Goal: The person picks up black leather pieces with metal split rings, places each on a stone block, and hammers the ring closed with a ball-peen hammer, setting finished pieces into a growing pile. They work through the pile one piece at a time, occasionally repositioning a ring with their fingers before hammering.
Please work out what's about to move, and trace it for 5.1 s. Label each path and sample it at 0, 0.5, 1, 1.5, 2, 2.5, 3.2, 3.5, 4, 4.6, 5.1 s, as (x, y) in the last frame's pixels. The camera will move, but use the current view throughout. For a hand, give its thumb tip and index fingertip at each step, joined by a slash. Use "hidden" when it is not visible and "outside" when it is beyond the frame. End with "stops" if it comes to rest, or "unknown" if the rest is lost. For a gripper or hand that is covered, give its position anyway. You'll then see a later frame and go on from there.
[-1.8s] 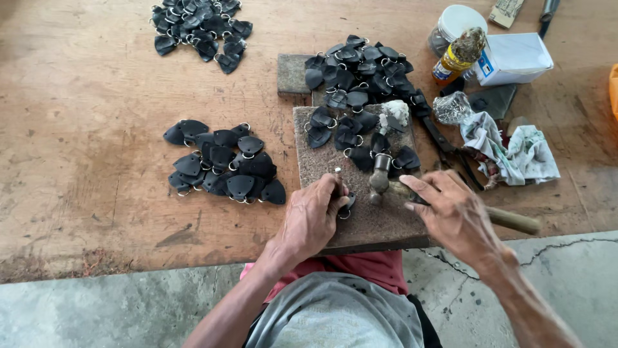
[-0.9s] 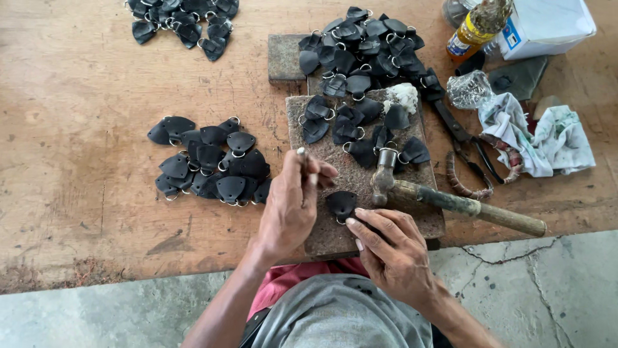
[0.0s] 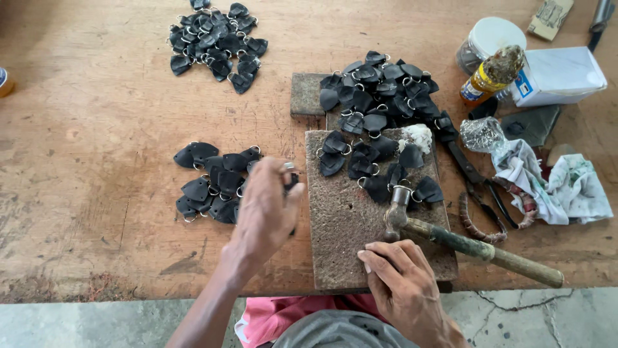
ball-peen hammer with wooden handle: (461, 244) (461, 244) (461, 244) (461, 244) (461, 244) (461, 244) (458, 247) (460, 243) (459, 240) (486, 265) (610, 327)
slim metal hole punch: (289, 174) (355, 159) (336, 157) (339, 202) (341, 205) (301, 218) (321, 227) (333, 221) (331, 225) (343, 241) (351, 245)
black leather piece with ring: (330, 164) (340, 175) (349, 185) (338, 235) (344, 227) (339, 242) (355, 242) stops
black leather piece with ring: (334, 143) (345, 139) (368, 190) (354, 185) stops
left hand: (302, 185)/(287, 178) (344, 155)/(340, 158) (360, 194)/(333, 170) (327, 224)/(329, 216) (365, 237)/(334, 207) (317, 236)/(305, 223) (334, 247)/(330, 238) (341, 238)/(334, 229) (340, 241)/(332, 230) (341, 249)/(338, 244) (339, 253)/(346, 245)
right hand: (370, 264)/(364, 249) (376, 259)/(370, 247) (381, 263)/(376, 247) (377, 259)/(372, 247) (377, 260)/(372, 246) (339, 268)/(351, 229) (402, 245)/(400, 212) (413, 250)/(422, 213) (410, 238)/(421, 215) (468, 282)/(454, 262) (617, 317)/(588, 312)

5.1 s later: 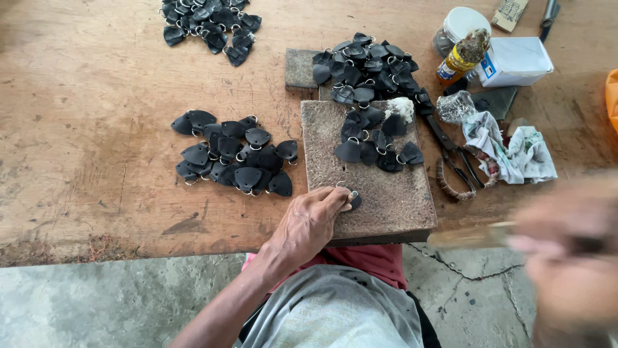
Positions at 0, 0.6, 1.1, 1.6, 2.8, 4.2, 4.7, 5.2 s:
ball-peen hammer with wooden handle: (550, 237) (517, 170) (452, 190) (478, 193) (447, 172) (428, 160) stops
slim metal hole punch: (351, 198) (353, 199) (336, 173) (355, 177) (327, 170) (315, 197) (307, 190) (339, 174)
black leather piece with ring: (353, 201) (353, 201) (353, 201) (353, 201) (353, 201) (363, 190) (345, 194) (350, 194)
left hand: (340, 206)/(346, 198) (346, 207)/(345, 202) (350, 188)/(346, 182) (363, 189)/(357, 184) (339, 175)/(333, 178) (329, 211)/(323, 203) (322, 202)/(320, 197) (349, 186)/(343, 180)
right hand: (555, 216)/(536, 217) (486, 186)/(469, 196) (438, 199)/(429, 174) (461, 200)/(456, 168) (408, 168)/(405, 137) (392, 229)/(366, 218) (352, 219)/(352, 199) (357, 228)/(351, 210)

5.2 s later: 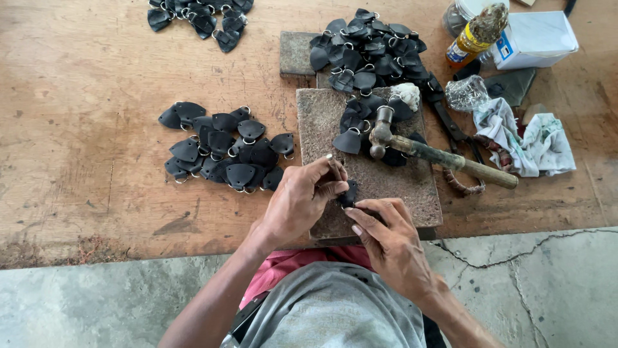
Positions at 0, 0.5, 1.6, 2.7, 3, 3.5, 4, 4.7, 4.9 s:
ball-peen hammer with wooden handle: (434, 156) (434, 156) (442, 159) outside (470, 164) (441, 175) (462, 181) (440, 197) (443, 190)
slim metal hole punch: (336, 171) (335, 170) (349, 181) (357, 188) (356, 186) (350, 183) (299, 170) (350, 190) (343, 179)
black leather piece with ring: (348, 192) (348, 193) (349, 200) (349, 200) (349, 200) (349, 200) (327, 181) (348, 197) (348, 197)
left hand: (346, 185)/(340, 178) (344, 185)/(340, 178) (346, 191)/(344, 185) (347, 198)/(351, 189) (350, 196)/(352, 189) (346, 193)/(344, 187) (300, 173)/(310, 167) (345, 198)/(350, 191) (344, 189)/(340, 184)
right hand: (355, 228)/(349, 210) (356, 231)/(347, 211) (398, 152)/(408, 135) outside (451, 183)/(458, 175) (424, 199)/(432, 181) (426, 175)/(427, 147) (448, 223)/(440, 211) (428, 205)/(426, 167)

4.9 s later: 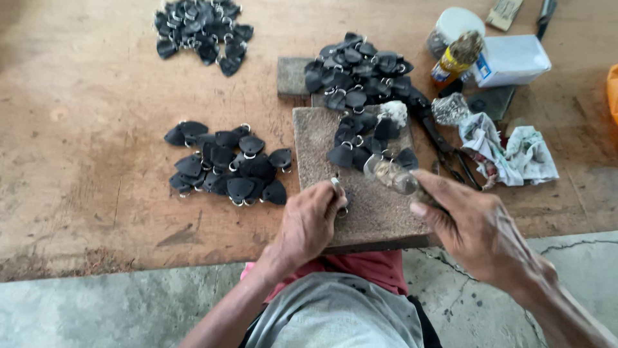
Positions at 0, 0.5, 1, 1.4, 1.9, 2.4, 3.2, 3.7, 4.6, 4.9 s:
ball-peen hammer with wooden handle: (430, 197) (444, 192) stops
slim metal hole punch: (338, 189) (295, 180) (243, 148) (235, 142) (242, 172) (215, 167) (400, 84) (406, 87) (310, 180) (325, 184)
black leather piece with ring: (343, 205) (326, 192) (306, 181) (288, 171) (264, 157) (252, 186) hidden hidden (251, 183) (251, 183)
black leather piece with ring: (340, 156) (340, 156) (340, 156) (338, 157) (336, 163) (333, 169) (339, 176) (347, 177) (347, 202) (347, 202)
left hand: (339, 199)/(335, 195) (296, 180)/(305, 178) (253, 151)/(247, 153) (250, 148)/(244, 151) (257, 173)/(259, 165) (237, 164)/(229, 167) (398, 94)/(400, 91) (403, 102)/(398, 95) (323, 188)/(321, 177) (334, 198)/(331, 192)
right hand: (417, 212)/(414, 176) (411, 196)/(403, 167) (371, 191)/(357, 190) (342, 159)/(334, 150) (276, 165)/(268, 158) (255, 183)/(259, 178) (333, 194)/(329, 170) (337, 197)/(332, 176) (356, 211)/(349, 181) (405, 192)/(411, 158)

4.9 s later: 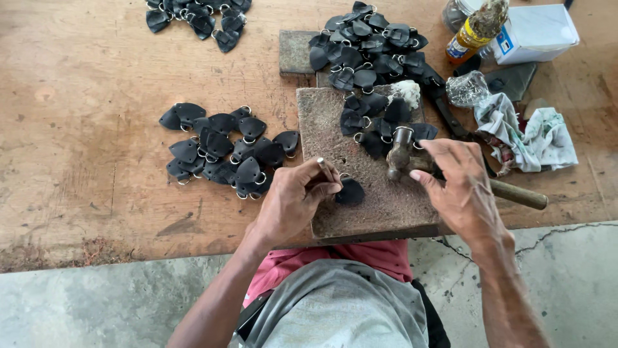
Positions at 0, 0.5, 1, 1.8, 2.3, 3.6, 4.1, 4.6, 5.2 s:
ball-peen hammer with wooden handle: (456, 179) (456, 176) (467, 167) (616, 245) (446, 188) (531, 183) (593, 241) (448, 157) (423, 149)
slim metal hole punch: (327, 172) (330, 174) (344, 185) (350, 189) (328, 166) (362, 176) (369, 182) (327, 162) (297, 184)
left hand: (337, 187)/(333, 180) (339, 188)/(334, 180) (326, 202)/(339, 188) (337, 198)/(347, 186) (343, 179)/(329, 175) (368, 186)/(360, 183) (367, 188)/(366, 182) (347, 178)/(338, 175) (310, 190)/(307, 188)
right hand: (412, 179)/(420, 143) (414, 182)/(434, 155) (443, 177)/(450, 170) outside/(590, 238) (434, 206)/(441, 201) (522, 204)/(511, 193) (546, 249)/(533, 206) (405, 153)/(396, 118) (359, 195)/(347, 172)

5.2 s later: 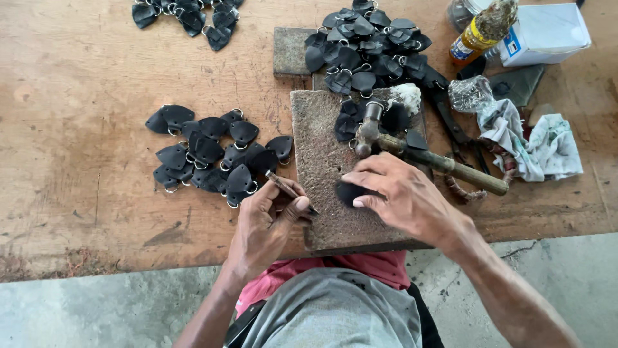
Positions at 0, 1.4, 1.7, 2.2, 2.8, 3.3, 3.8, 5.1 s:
ball-peen hammer with wooden handle: (425, 159) (425, 159) (425, 159) (430, 160) (615, 207) outside outside (453, 211)
slim metal hole punch: (291, 192) (334, 179) (340, 185) (343, 185) (356, 193) (360, 194) (361, 195) (320, 177)
black leather piece with ring: (351, 192) (347, 205) (351, 208) (351, 208) (351, 208) (351, 208) (351, 208) (333, 188)
left hand: (305, 200)/(302, 197) (347, 197)/(339, 190) (349, 200)/(343, 195) (352, 200)/(343, 196) (355, 205)/(353, 196) (353, 203)/(355, 195) (352, 204)/(354, 197) (325, 190)/(324, 184)
right hand: (357, 204)/(344, 180) (351, 249)/(349, 225) (379, 199)/(382, 183) (383, 149)/(394, 134) (581, 232)/(522, 231) outside/(607, 220) (546, 223)/(528, 215) (371, 212)/(371, 179)

